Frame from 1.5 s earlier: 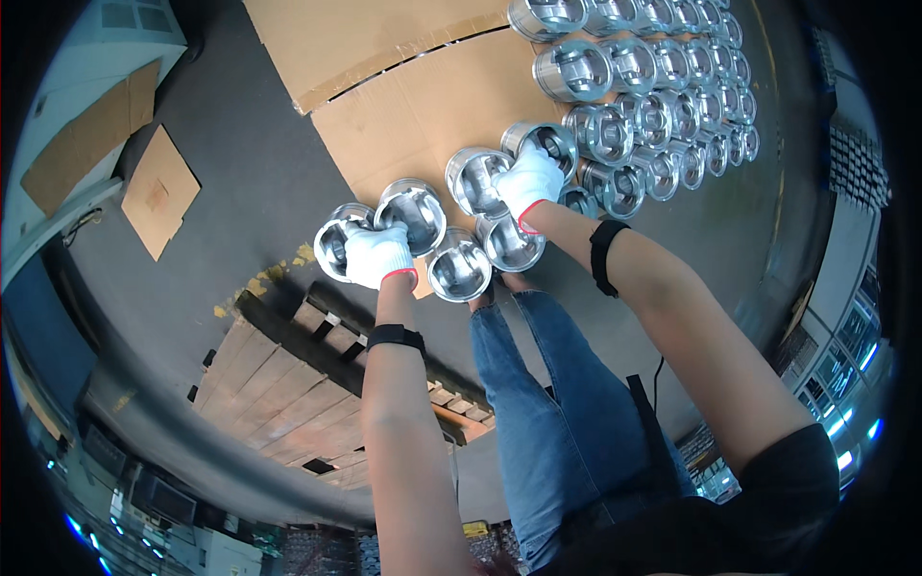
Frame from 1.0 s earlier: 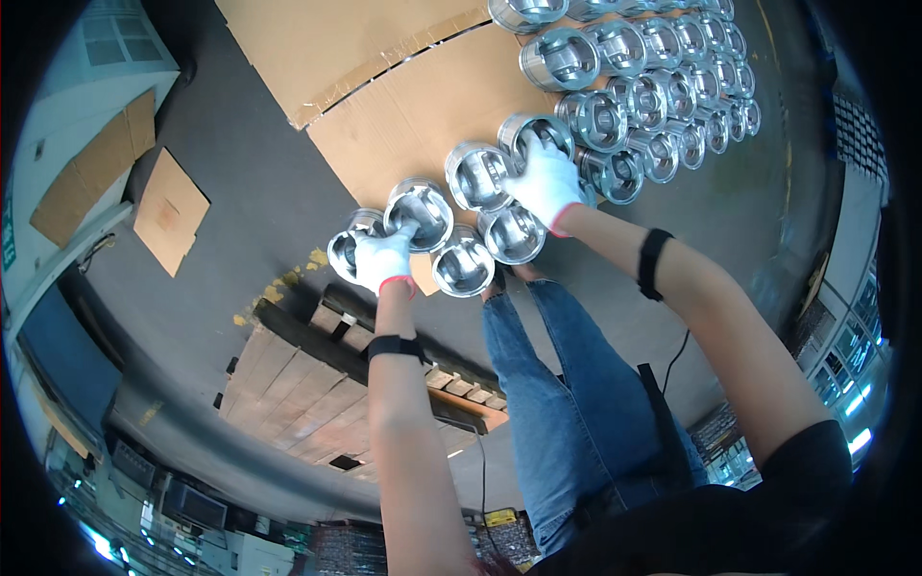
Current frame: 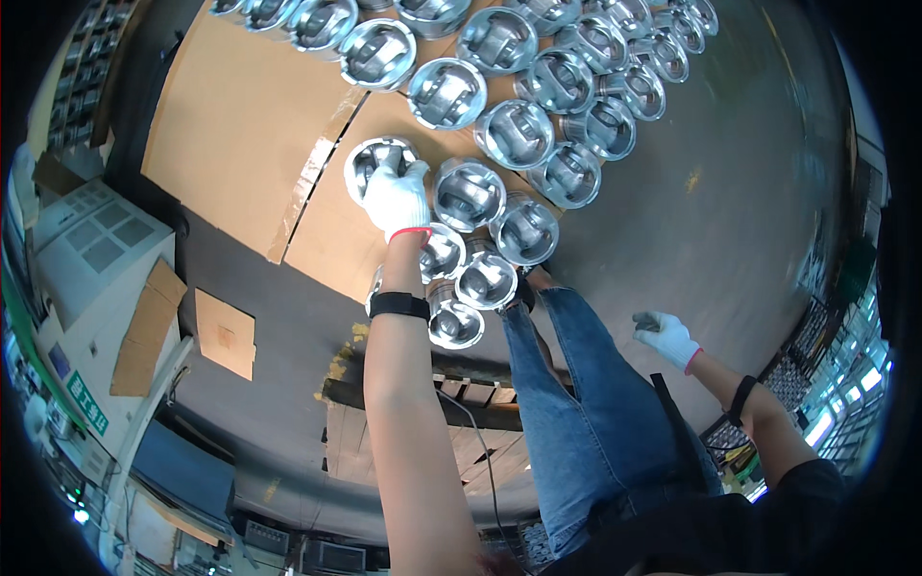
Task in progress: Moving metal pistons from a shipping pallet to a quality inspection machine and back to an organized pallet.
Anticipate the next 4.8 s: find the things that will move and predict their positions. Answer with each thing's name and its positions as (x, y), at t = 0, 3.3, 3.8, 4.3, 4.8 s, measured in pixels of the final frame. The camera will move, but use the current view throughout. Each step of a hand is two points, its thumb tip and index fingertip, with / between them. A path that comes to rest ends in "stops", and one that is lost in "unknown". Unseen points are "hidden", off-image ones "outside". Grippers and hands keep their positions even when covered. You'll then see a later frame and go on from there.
left hand: (418, 168)/(396, 156) (752, 24)/(737, 16) outside unknown
right hand: (637, 335)/(636, 319) (806, 74)/(802, 78) unknown

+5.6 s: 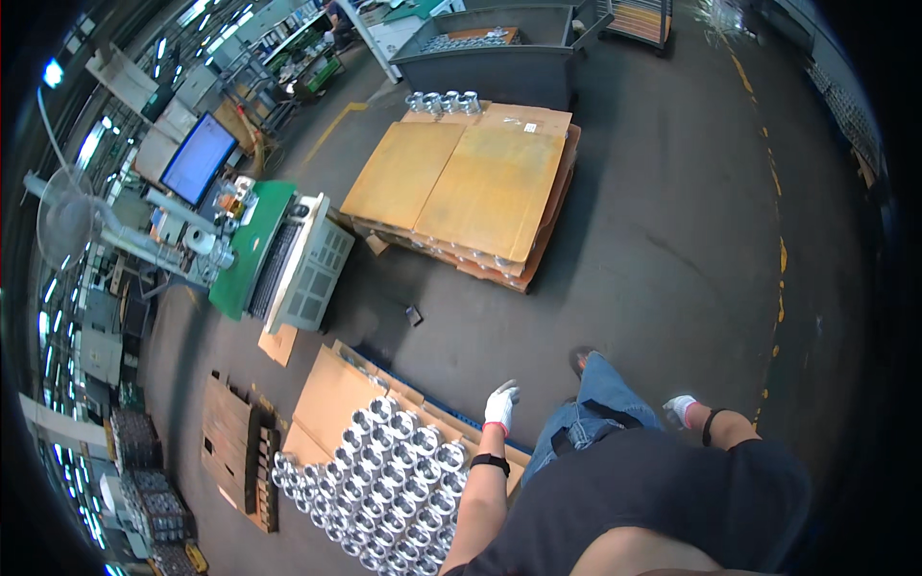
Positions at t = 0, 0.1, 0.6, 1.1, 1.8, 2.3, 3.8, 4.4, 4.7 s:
yellow divider sheet: (493, 187) (493, 187) (493, 187) (488, 180) (493, 181) (493, 156) (482, 167) (454, 370) (462, 466)
left hand: (513, 391)/(514, 382) (506, 373)/(507, 367) (434, 391)/(444, 393) (409, 338)/(416, 343) (411, 306)/(412, 313) (400, 198)/(399, 211) (437, 170)/(434, 171) (489, 450)/(469, 444) (546, 525)/(522, 528)
right hand: (662, 405)/(664, 413) (650, 386)/(653, 394) (552, 265)/(556, 272) (516, 256)/(526, 266) (527, 265)/(532, 278) (561, 208)/(558, 222) (605, 162)/(601, 177) (492, 236)/(496, 249) (437, 319)/(447, 327)

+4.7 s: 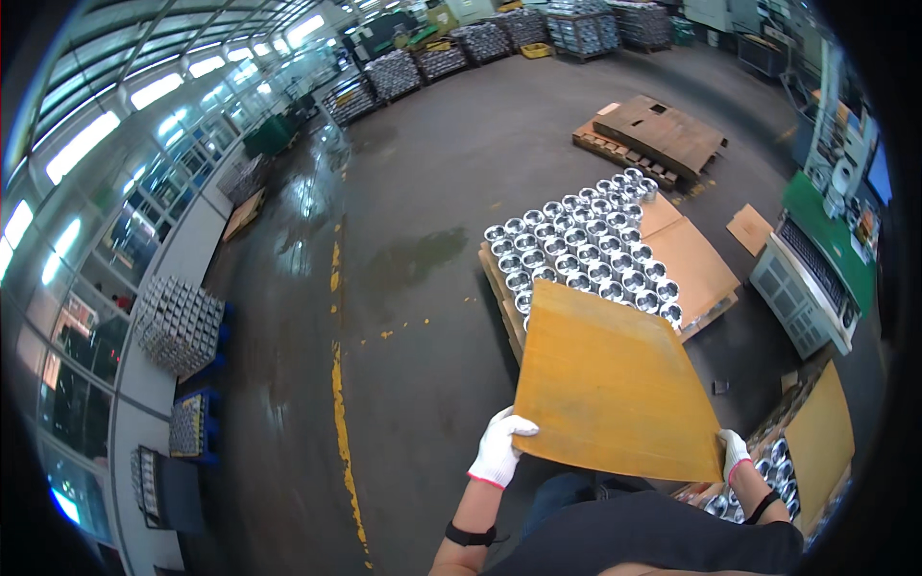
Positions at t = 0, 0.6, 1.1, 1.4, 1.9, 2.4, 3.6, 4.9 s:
yellow divider sheet: (611, 382) (606, 321) (587, 287) (534, 269) (521, 242) (530, 253) (535, 265) (544, 265)
left hand: (530, 428)/(539, 405) (547, 366)/(543, 350) (520, 325)/(524, 313) (467, 306)/(474, 301) (471, 288)/(474, 287) (504, 316)/(504, 319) (532, 341)/(528, 348) (533, 333)/(525, 345)
right hand: (722, 430)/(710, 434) (719, 321)/(714, 331) (704, 288)/(702, 300) (649, 275)/(653, 290) (597, 232)/(607, 241) (600, 268)/(617, 266) (576, 314)/(582, 330) (594, 333)/(599, 337)

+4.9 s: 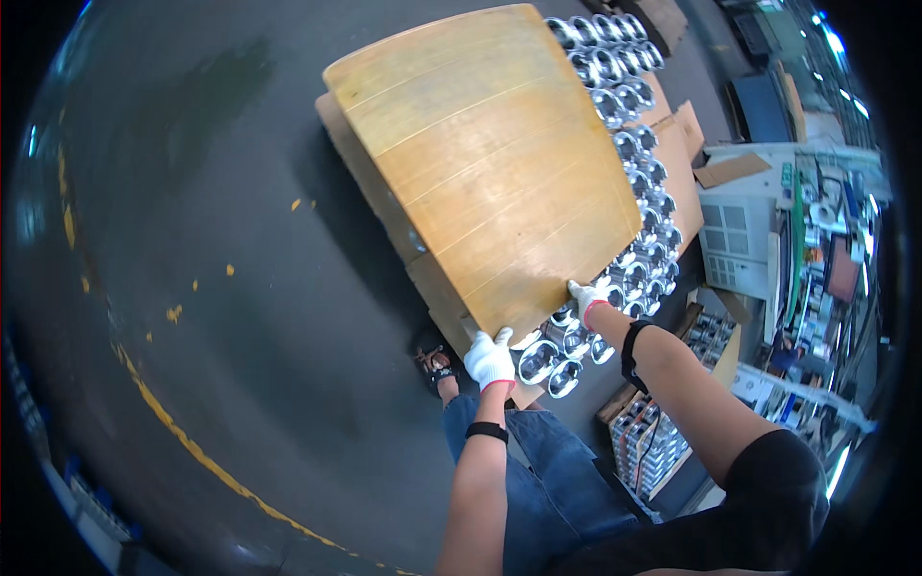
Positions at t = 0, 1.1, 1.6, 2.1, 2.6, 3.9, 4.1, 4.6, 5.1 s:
yellow divider sheet: (493, 158) (539, 171) (548, 191) stops
left hand: (503, 330)/(483, 344) (483, 319)/(468, 312) (428, 424)/(416, 427) (437, 534)/(419, 541) (546, 515)/(526, 521) (661, 468)/(653, 469) (652, 476)/(640, 476) (672, 491)/(663, 485) (620, 561)/(608, 563)
right hand: (563, 285)/(565, 286) (561, 290)/(572, 287) (561, 493)/(561, 481) outside (582, 541)/(577, 532) (595, 543)/(589, 542) (612, 530)/(608, 530) (638, 496)/(626, 495) (637, 484)/(620, 483)

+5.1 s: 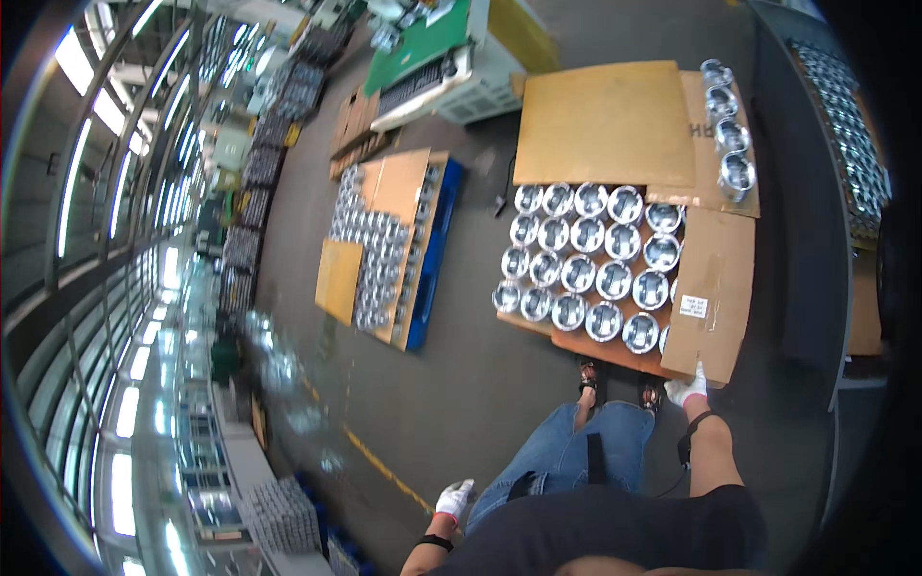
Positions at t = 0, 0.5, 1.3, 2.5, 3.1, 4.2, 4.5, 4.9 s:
flattened cardboard piece with white label: (710, 295) (706, 302) (467, 475) (370, 339) (348, 319) (387, 296) stops
left hand: (471, 479)/(472, 483) (500, 502)/(501, 500) (465, 477)/(472, 466) (326, 425)/(340, 407) (348, 359)/(357, 358) (378, 332)/(384, 335) (381, 334)/(386, 338) (383, 336)/(389, 342)
right hand: (703, 361)/(679, 375) (699, 364)/(693, 370) (511, 473)/(515, 473) (382, 326)/(388, 325) (362, 307)/(365, 306) (395, 291)/(402, 294) stops

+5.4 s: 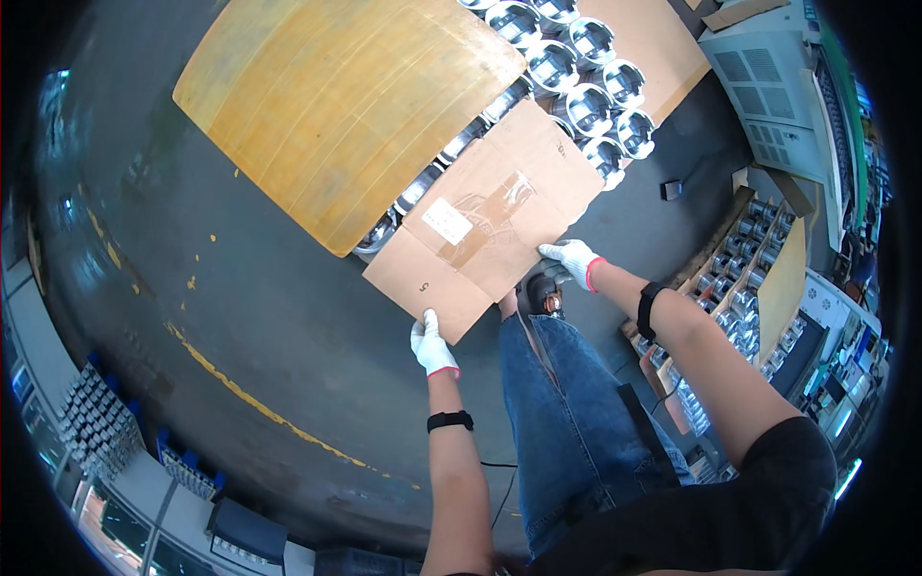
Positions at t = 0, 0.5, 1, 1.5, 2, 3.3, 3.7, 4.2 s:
yellow divider sheet: (346, 107) (346, 107) (323, 70) (333, 84) (341, 82) (351, 105) stops
left hand: (431, 309)/(426, 312) (424, 300)/(418, 302) (341, 245)/(323, 255) (336, 236)/(328, 240) (348, 246)/(338, 249) (432, 293)/(421, 296) stops
right hand: (541, 244)/(543, 255) (544, 246)/(555, 249) (522, 113)/(528, 77) (520, 86)/(523, 46) (531, 94)/(533, 52) (587, 184)/(591, 151) (586, 182)/(593, 147) (595, 180)/(599, 163)

